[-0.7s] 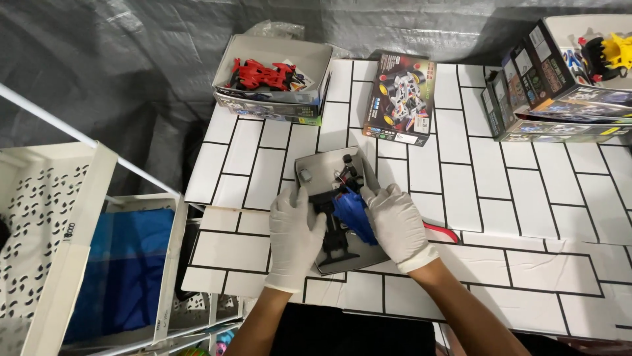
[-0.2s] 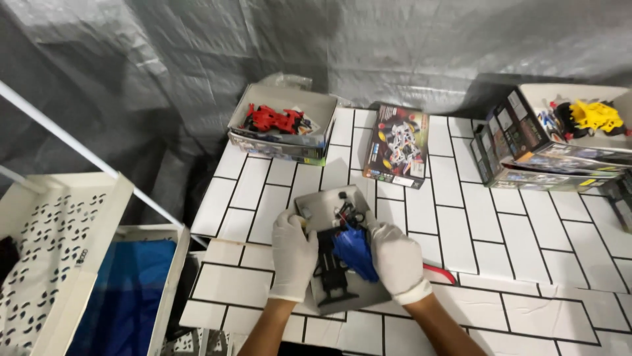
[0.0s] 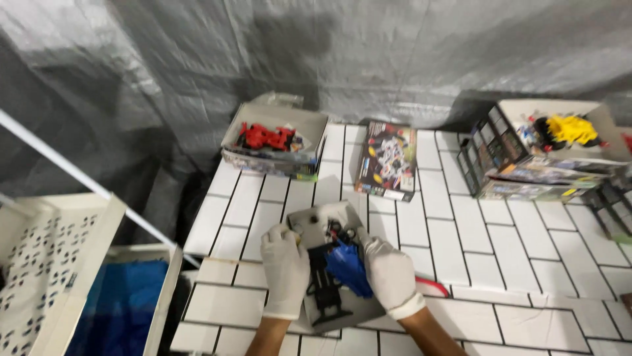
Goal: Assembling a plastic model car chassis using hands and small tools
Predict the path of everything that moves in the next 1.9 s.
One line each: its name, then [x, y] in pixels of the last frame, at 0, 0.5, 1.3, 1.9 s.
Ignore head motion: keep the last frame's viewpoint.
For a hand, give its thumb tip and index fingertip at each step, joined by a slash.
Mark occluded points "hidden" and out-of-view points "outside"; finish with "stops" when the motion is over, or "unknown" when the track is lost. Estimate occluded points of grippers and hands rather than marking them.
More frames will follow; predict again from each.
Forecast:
open gray cardboard box of model car parts with blue body and black chassis: [336, 266] [335, 266] [340, 255] [340, 247]
left hand: [299, 245]/[299, 241] [285, 245]/[292, 234] [297, 226]/[296, 216] [297, 225]/[285, 208]
right hand: [369, 244]/[368, 244] [361, 244]/[362, 238] [376, 230]/[371, 225] [382, 220]/[378, 214]

